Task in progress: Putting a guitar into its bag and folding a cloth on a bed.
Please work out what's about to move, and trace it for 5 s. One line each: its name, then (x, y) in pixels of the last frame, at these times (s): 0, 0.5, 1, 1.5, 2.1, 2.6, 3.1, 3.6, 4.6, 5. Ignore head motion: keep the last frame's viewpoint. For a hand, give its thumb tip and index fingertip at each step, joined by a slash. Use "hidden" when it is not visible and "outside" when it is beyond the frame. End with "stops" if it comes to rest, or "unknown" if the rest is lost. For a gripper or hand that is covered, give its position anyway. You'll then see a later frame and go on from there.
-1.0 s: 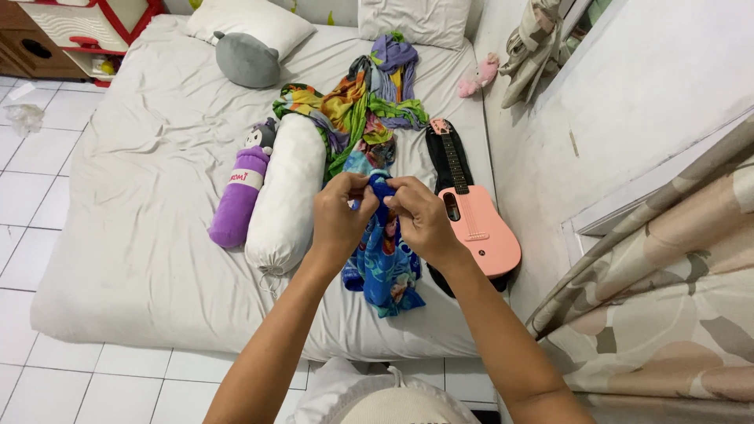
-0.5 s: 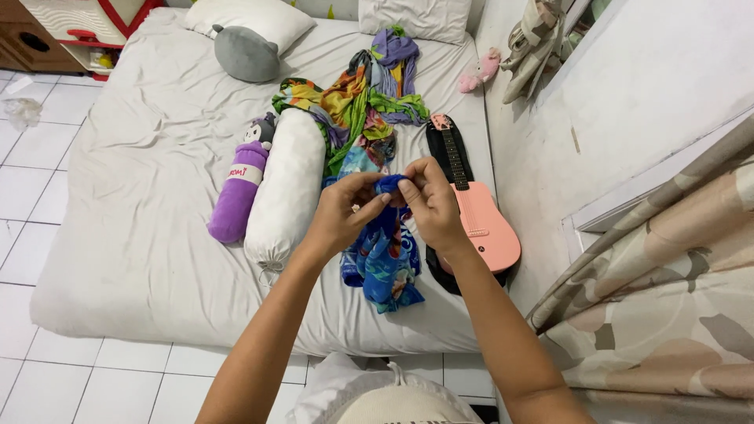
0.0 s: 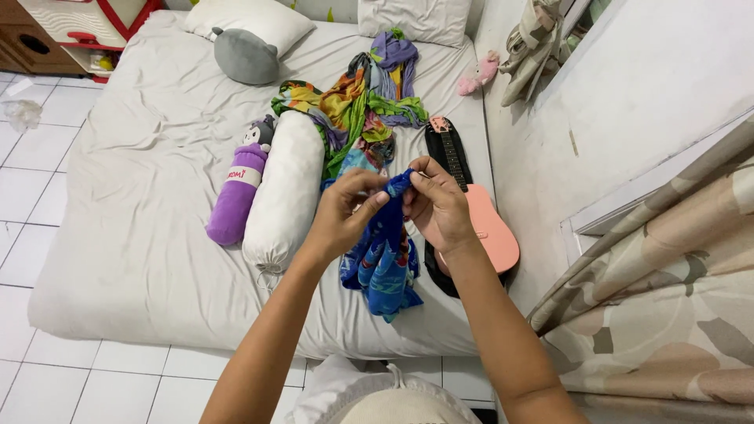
left hand: (384, 194)/(388, 179) (374, 189)/(376, 181) (376, 189)/(385, 167) (368, 188)/(362, 169) (367, 190)/(366, 174) (372, 193)/(370, 173) (366, 193)/(368, 173) (377, 196)/(365, 176) (363, 188)/(367, 172) (381, 211)/(381, 193)
right hand: (417, 173)/(413, 169) (401, 175)/(398, 166) (380, 190)/(379, 179) (379, 194)/(374, 178) (384, 196)/(382, 188) (378, 203)/(374, 188) (381, 207)/(372, 195) (384, 199)/(391, 190) (373, 210)/(373, 185) (405, 180)/(386, 165)

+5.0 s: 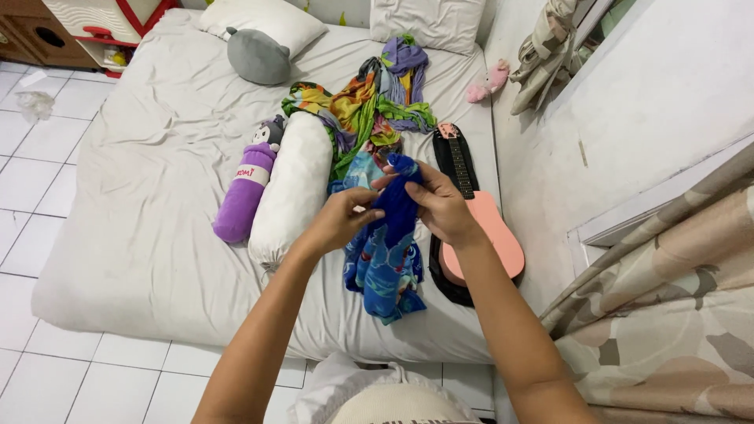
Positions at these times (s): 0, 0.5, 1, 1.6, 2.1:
blue cartoon-print cloth: (384, 243) (383, 236) (393, 228) (399, 247) (363, 245)
left hand: (383, 214)/(384, 196) (336, 176)/(342, 174) (349, 173)/(341, 178) (413, 202)/(410, 147) (353, 175)/(344, 157)
right hand: (409, 183)/(390, 168) (423, 187)/(403, 168) (472, 171)/(472, 155) (413, 186)/(413, 161) (362, 232)/(365, 178)

